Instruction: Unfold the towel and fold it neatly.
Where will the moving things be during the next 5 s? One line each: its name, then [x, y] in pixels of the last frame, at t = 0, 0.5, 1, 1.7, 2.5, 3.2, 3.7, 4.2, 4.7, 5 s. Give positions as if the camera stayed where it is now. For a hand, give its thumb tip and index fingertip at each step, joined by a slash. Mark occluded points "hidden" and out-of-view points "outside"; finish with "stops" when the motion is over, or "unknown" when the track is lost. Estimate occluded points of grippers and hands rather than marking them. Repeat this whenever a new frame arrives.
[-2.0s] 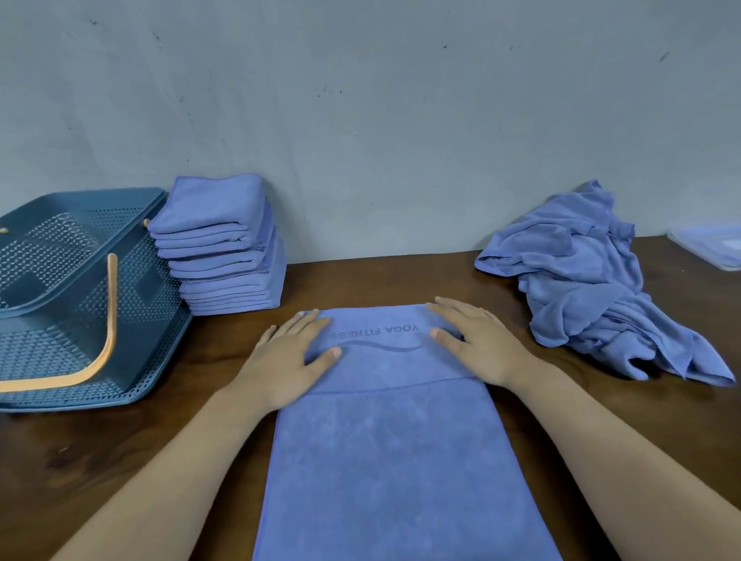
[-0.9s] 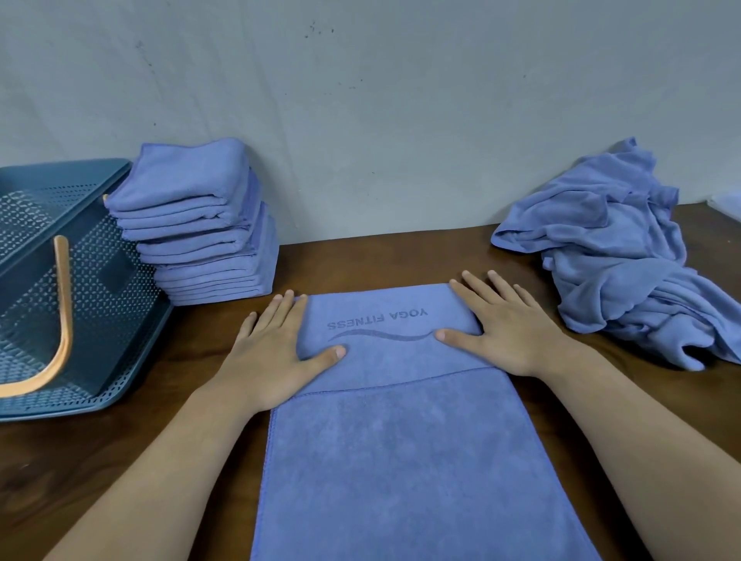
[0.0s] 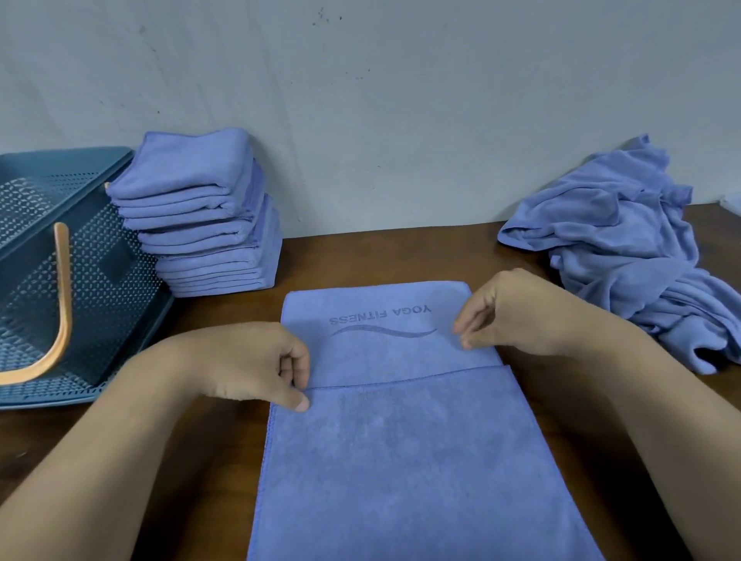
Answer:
blue yoga fitness towel: [403, 426] [403, 428] [395, 399] [395, 401] [390, 386] [391, 385] [389, 379] [388, 380] stops
left hand: [313, 406]/[305, 392] [302, 405]/[290, 398] [295, 298]/[291, 281] [294, 316]/[309, 306] [283, 291]/[295, 263] [279, 309]/[298, 286] [283, 382]/[257, 416] [280, 420]/[259, 439] [276, 446]/[259, 444] [277, 446]/[260, 444]
right hand: [464, 343]/[457, 333] [483, 386]/[481, 377] [466, 282]/[457, 267] [472, 305]/[455, 301] [470, 306]/[453, 288] [476, 306]/[459, 284] [493, 352]/[500, 362] [485, 378]/[510, 396] [493, 378]/[508, 395] [503, 381]/[511, 395]

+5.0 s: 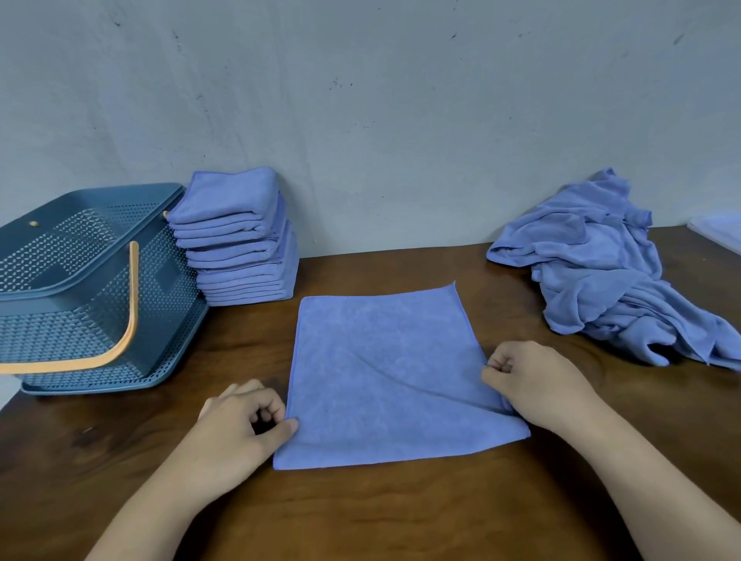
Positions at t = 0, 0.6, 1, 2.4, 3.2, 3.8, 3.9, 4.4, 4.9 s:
blue yoga fitness towel: [389, 379] [392, 377] [392, 377] [394, 357] [389, 369] [389, 369] [389, 369] [389, 369] [387, 360]
left hand: [298, 422]/[283, 420] [346, 329]/[350, 315] [372, 327]/[357, 291] [303, 394]/[286, 419] [385, 391]/[393, 350] [390, 383]/[383, 342] [378, 340]/[363, 302] [358, 347]/[362, 335] [400, 441]/[386, 438]
right hand: [486, 371]/[493, 383] [433, 326]/[421, 307] [415, 317]/[408, 291] [497, 381]/[513, 401] [413, 371]/[412, 332] [409, 387]/[412, 339] [405, 349]/[410, 307] [416, 349]/[412, 321] [416, 408]/[398, 389]

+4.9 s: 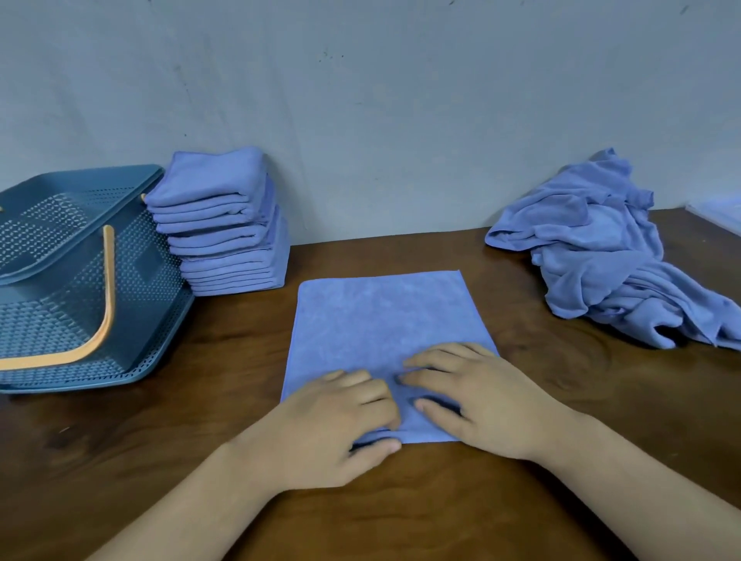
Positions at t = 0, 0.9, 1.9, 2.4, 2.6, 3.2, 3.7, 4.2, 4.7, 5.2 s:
blue yoga fitness towel: [388, 347] [395, 345] [396, 371] [388, 343] [386, 349] [382, 347] [382, 347] [382, 347] [404, 346] [400, 344]
left hand: [401, 433]/[386, 429] [343, 428]/[346, 424] [277, 363]/[288, 362] [295, 296]/[295, 297] [305, 313]/[305, 306] [325, 300]/[327, 289] [381, 365]/[367, 309] [370, 360]/[349, 302] [397, 366]/[402, 320] [398, 365]/[401, 318]
right hand: [417, 397]/[397, 379] [485, 408]/[466, 409] [501, 344]/[504, 341] [481, 295]/[465, 301] [462, 315]/[454, 315] [426, 314]/[415, 298] [404, 364]/[401, 311] [433, 340]/[428, 300] [446, 329]/[453, 318] [465, 334]/[453, 311]

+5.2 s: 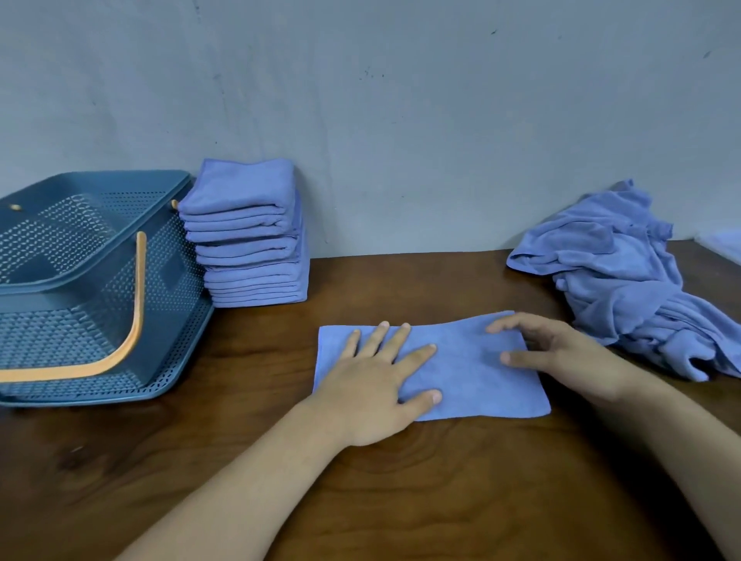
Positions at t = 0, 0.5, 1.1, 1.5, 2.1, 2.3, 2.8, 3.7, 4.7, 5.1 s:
blue yoga fitness towel: [440, 368] [450, 366] [363, 372] [364, 358] [363, 375] [361, 374] [382, 377] [379, 372] [341, 281] [258, 176]
left hand: [436, 389]/[435, 340] [448, 389]/[437, 337] [309, 340]/[317, 329] [320, 348]/[319, 333] [340, 348]/[319, 329] [339, 352]/[321, 327] [369, 345]/[368, 319] [345, 370]/[322, 402] [299, 289]/[303, 272] [203, 141]/[212, 141]
right hand: [502, 359]/[489, 335] [505, 359]/[493, 318] [387, 363]/[360, 305] [347, 374]/[335, 327] [370, 363]/[366, 335] [359, 390]/[358, 330] [358, 391]/[360, 326] [412, 354]/[428, 368] [375, 248]/[355, 220] [309, 158]/[288, 135]

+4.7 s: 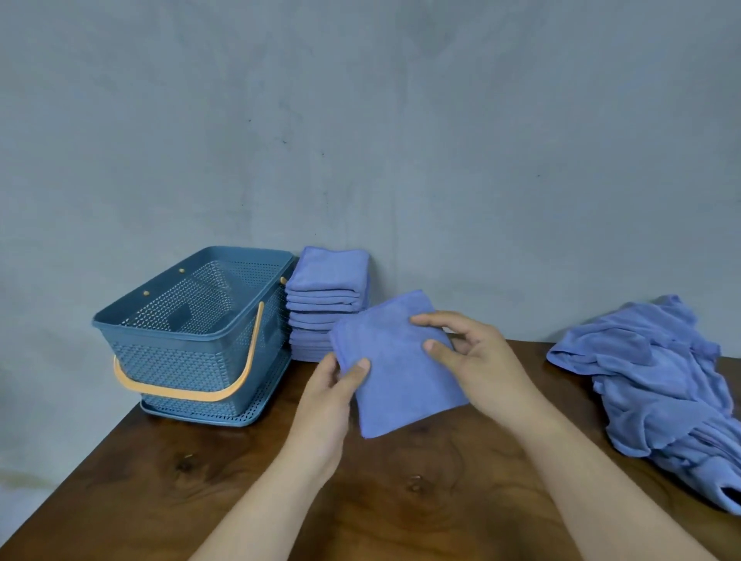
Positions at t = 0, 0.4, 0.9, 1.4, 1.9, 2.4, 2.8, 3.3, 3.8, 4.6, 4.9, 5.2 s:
blue yoga fitness towel: [398, 364] [350, 279] [331, 262] stops
blue microfiber towel: [631, 349] [631, 349] [631, 349] [631, 349] [631, 349] [631, 349] [631, 349] [619, 351] [614, 381] [515, 428] [472, 465] [446, 475]
left hand: [367, 364]/[369, 350] [318, 252]/[321, 249] [309, 244]/[303, 241] [295, 244]/[297, 240] [315, 238]/[314, 242] [454, 342]/[454, 336] [510, 422]/[508, 413] [502, 419]/[503, 411] [478, 383]/[475, 360] [454, 376]/[464, 379] [473, 429]/[485, 416] [415, 408]/[403, 428]
right hand: [426, 344]/[414, 323] [386, 269]/[373, 253] [361, 262]/[353, 248] [362, 257]/[359, 246] [374, 260]/[370, 251] [495, 352]/[491, 331] [641, 408]/[628, 397] [639, 352]/[643, 329] [514, 392]/[507, 393] [475, 458]/[457, 436] [541, 421]/[522, 409] [560, 423]/[546, 400]

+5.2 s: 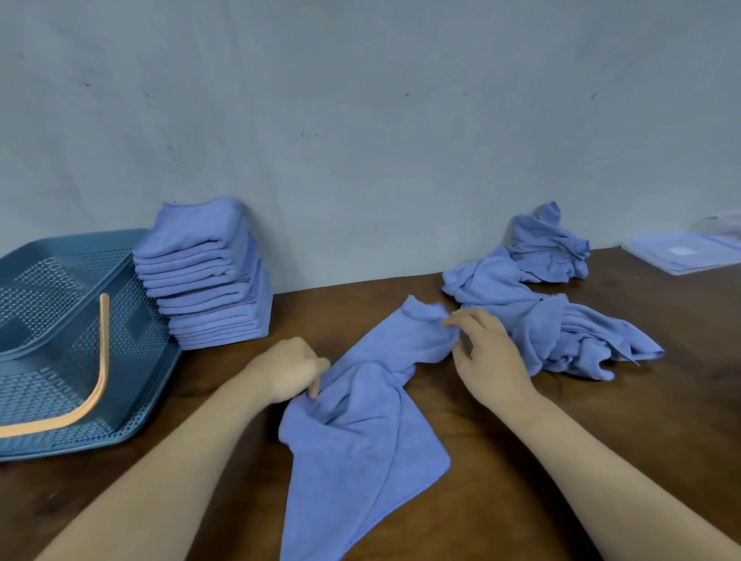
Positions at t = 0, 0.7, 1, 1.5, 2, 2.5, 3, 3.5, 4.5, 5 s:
blue microfiber towel: [365, 422] [388, 424] [409, 423] [405, 404] [406, 411] [379, 401] [380, 393] [361, 393] [363, 383] [379, 421]
left hand: [320, 366]/[311, 389] [363, 344]/[369, 335] [386, 337]/[384, 340] [298, 313]/[301, 307] [356, 335]/[364, 336] [289, 344]/[297, 338] [350, 394]/[353, 394] [315, 421]/[322, 421] [299, 436]/[302, 434] [301, 397]/[307, 405]
right hand: [462, 342]/[447, 324] [472, 303]/[476, 297] [419, 305]/[432, 330] [339, 290]/[323, 280] [386, 325]/[382, 308] [397, 318]/[395, 304] [399, 369]/[390, 366] [411, 405]/[400, 400] [394, 463]/[390, 455] [459, 471]/[463, 479]

